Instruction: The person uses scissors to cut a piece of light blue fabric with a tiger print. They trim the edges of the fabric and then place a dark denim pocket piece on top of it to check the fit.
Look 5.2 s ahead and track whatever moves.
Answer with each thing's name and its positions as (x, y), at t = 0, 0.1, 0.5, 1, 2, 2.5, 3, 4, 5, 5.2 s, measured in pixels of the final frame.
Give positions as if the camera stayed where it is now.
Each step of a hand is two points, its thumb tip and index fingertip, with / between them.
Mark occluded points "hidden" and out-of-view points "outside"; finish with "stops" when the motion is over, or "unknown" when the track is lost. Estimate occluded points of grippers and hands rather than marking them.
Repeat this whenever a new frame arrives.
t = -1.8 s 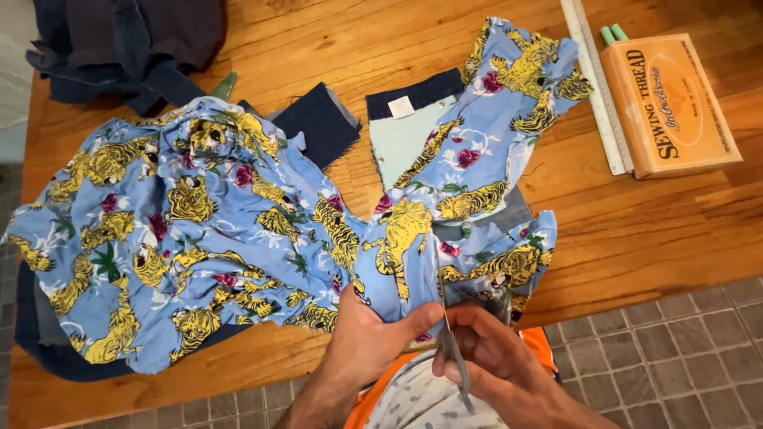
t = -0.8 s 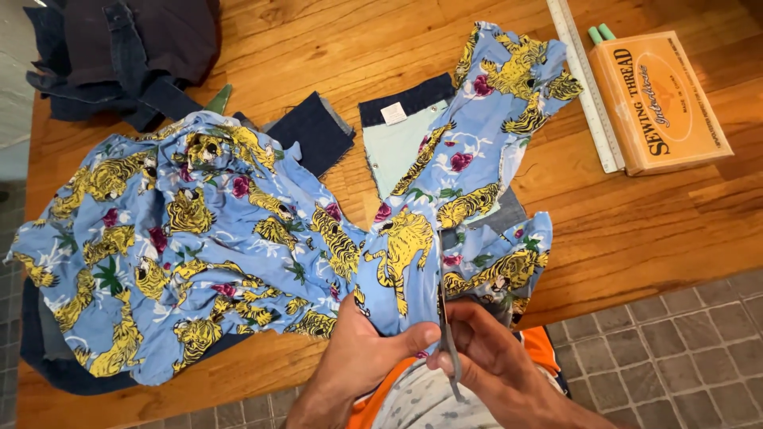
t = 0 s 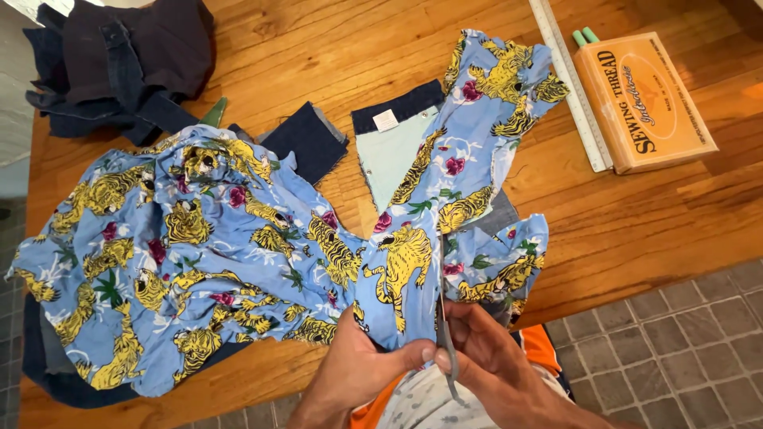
gray-handled scissors: (446, 324) (445, 322) (447, 313) (449, 305) (492, 279) (590, 197) (553, 169) (491, 207) stops
large blue tiger-print shirt: (221, 248) (220, 248) (222, 245) (222, 248) (201, 248) (183, 251) (174, 252) (69, 287) stops
small blue tiger-print fabric piece: (497, 268) (497, 268) (497, 268) (497, 268) (497, 268) (497, 268) (500, 272) (346, 177) (255, 142) (269, 166)
left hand: (436, 345)/(424, 290) (435, 341)/(421, 293) (435, 346)/(422, 301) (435, 350)/(426, 302) (348, 284)/(324, 254) unknown
right hand: (441, 352)/(430, 314) (440, 348)/(428, 313) (443, 350)/(429, 312) (444, 347)/(433, 306) (500, 317)/(478, 276) (622, 239)/(611, 221) (537, 248)/(542, 220) (415, 113)/(423, 93) (396, 117)/(421, 121) (425, 101)/(457, 108)

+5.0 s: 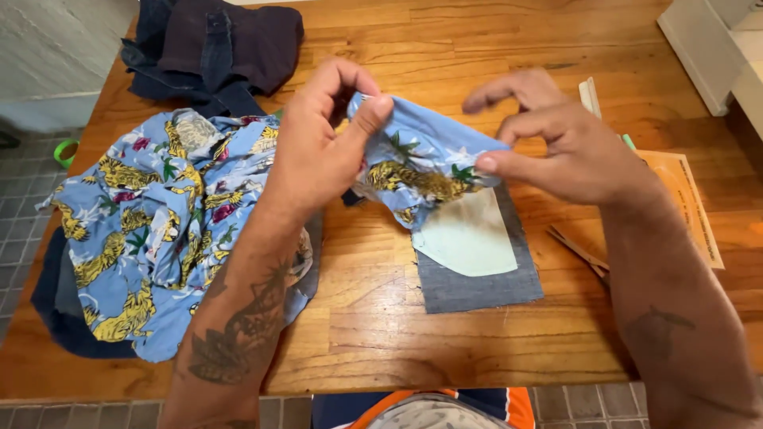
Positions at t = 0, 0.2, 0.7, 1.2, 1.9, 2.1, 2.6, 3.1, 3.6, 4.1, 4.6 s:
gray-handled scissors: (590, 262) (590, 262) (590, 262) (590, 262) (590, 262) (595, 284) (620, 315) (621, 313) (630, 341) (568, 395) (491, 359)
small blue tiger-print fabric piece: (420, 164) (445, 189) (462, 235) (438, 222) (365, 181) (374, 189) (406, 238) (421, 243) (426, 246) (437, 257) (446, 282)
left hand: (393, 102)/(378, 104) (388, 113)/(372, 127) (408, 160)/(398, 171) (376, 181)/(397, 155) (362, 172)/(362, 101) (383, 171)/(391, 123) (402, 197)/(416, 147) (430, 206)/(441, 169) (437, 216)/(451, 163) (444, 252)/(473, 186) (457, 282)/(490, 214)
right hand: (480, 170)/(499, 178) (515, 165)/(538, 177) (562, 153)/(543, 155) (514, 162)/(487, 116) (582, 254)/(589, 242) (596, 301)/(588, 286) (642, 343)/(632, 322) (640, 344)/(637, 325) (661, 381)/(649, 338) outside/(569, 379) (517, 407)/(463, 348)

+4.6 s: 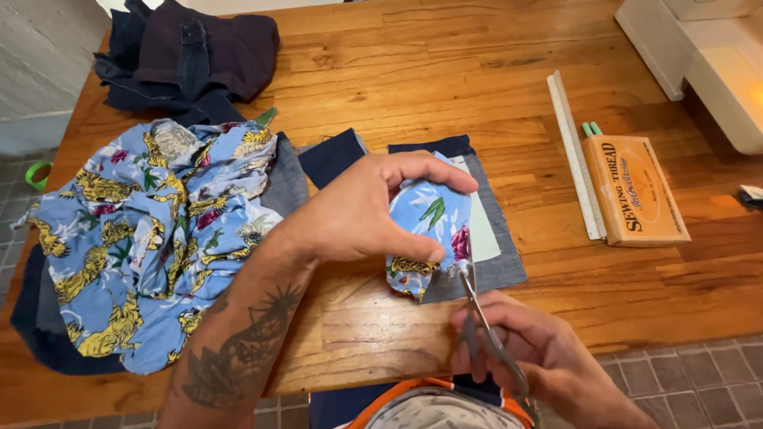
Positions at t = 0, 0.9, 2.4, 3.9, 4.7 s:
gray-handled scissors: (473, 300) (464, 288) (470, 280) (469, 279) (473, 266)
small blue tiger-print fabric piece: (427, 226) (425, 229) (437, 230) (451, 225) (452, 241)
left hand: (444, 261)/(470, 194) (438, 248)/(471, 187) (450, 272)/(483, 182) (447, 285)/(482, 171) (446, 305)/(492, 195)
right hand: (507, 372)/(454, 327) (477, 343)/(453, 301) (482, 343)/(450, 301) (474, 323)/(447, 290) (478, 321)/(457, 284)

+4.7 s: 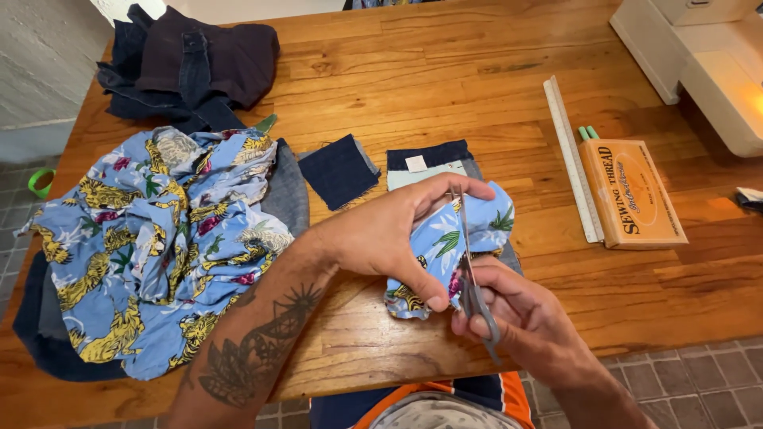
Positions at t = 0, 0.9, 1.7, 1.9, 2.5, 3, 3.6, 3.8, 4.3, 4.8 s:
gray-handled scissors: (469, 268) (458, 249) (474, 137) (483, 144) (507, 163) stops
small blue tiger-print fabric piece: (448, 244) (438, 252) (405, 225) (413, 215) (457, 185) (489, 176) (468, 251) (463, 273) (453, 223) (442, 126)
left hand: (443, 307)/(487, 198) (428, 314)/(483, 215) (425, 228)/(446, 168) (408, 206)/(428, 133) (442, 185)/(449, 112) (448, 155)/(433, 117) (463, 214)/(420, 221) (468, 282)/(406, 277) (417, 235)/(416, 223) (345, 118)/(349, 96)
right hand: (475, 323)/(454, 287) (467, 301)/(457, 268) (470, 195)/(475, 136) (453, 168)/(446, 154) (501, 113)/(489, 113) (543, 122)/(542, 100) (486, 165)/(472, 164) (446, 221)/(432, 217) (454, 201)/(450, 196) (573, 113)/(564, 94)

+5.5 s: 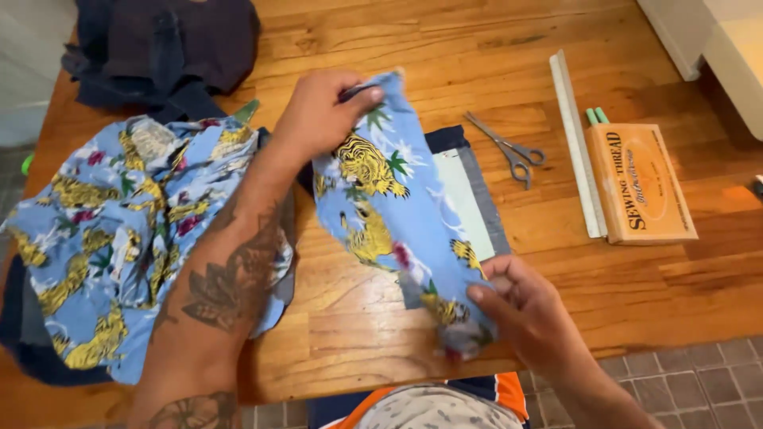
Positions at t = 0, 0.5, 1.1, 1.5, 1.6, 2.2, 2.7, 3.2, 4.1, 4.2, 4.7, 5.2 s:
small blue tiger-print fabric piece: (399, 214) (435, 215) (431, 213) (433, 206) (429, 207) (449, 253) (454, 253) (463, 265) (461, 266) stops
left hand: (382, 93)/(356, 114) (463, 111)/(444, 113) (430, 115)/(416, 117) (422, 99)/(421, 102) (419, 100)/(416, 105) (458, 144)/(450, 145) (435, 134)/(423, 136) (414, 229)/(389, 230) (418, 260)/(404, 221) (417, 278)/(398, 218) (425, 311)/(384, 203) (468, 168)/(473, 149)
right hand: (475, 290)/(481, 283) (507, 275)/(512, 283) (492, 298)/(504, 308) (486, 321)/(501, 326) (488, 341)/(508, 349) (511, 370)/(497, 361) (507, 350)/(513, 307) (422, 229)/(434, 172) (413, 283)/(422, 174) (413, 287)/(423, 175) (421, 282)/(442, 168) (523, 340)/(549, 328)

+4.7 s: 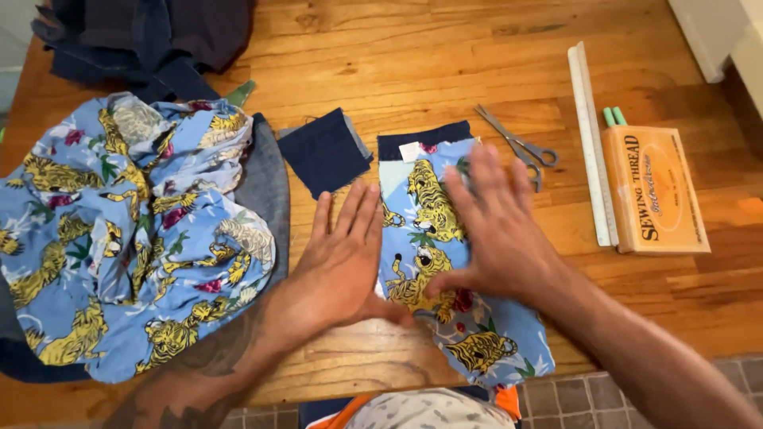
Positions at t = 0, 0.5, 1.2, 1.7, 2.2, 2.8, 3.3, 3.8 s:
small blue tiger-print fabric piece: (455, 268) (458, 265) (478, 59) outside (436, 0) (418, 72) (419, 34) (412, 22)
left hand: (425, 318)/(386, 200) (476, 166)/(482, 146) (288, 8)/outside outside outside (318, 17)/outside (375, 67)/(328, 12) (332, 35)/(316, 18)
right hand: (422, 287)/(450, 167) (523, 349)/(550, 337) (686, 25)/(708, 18) unknown

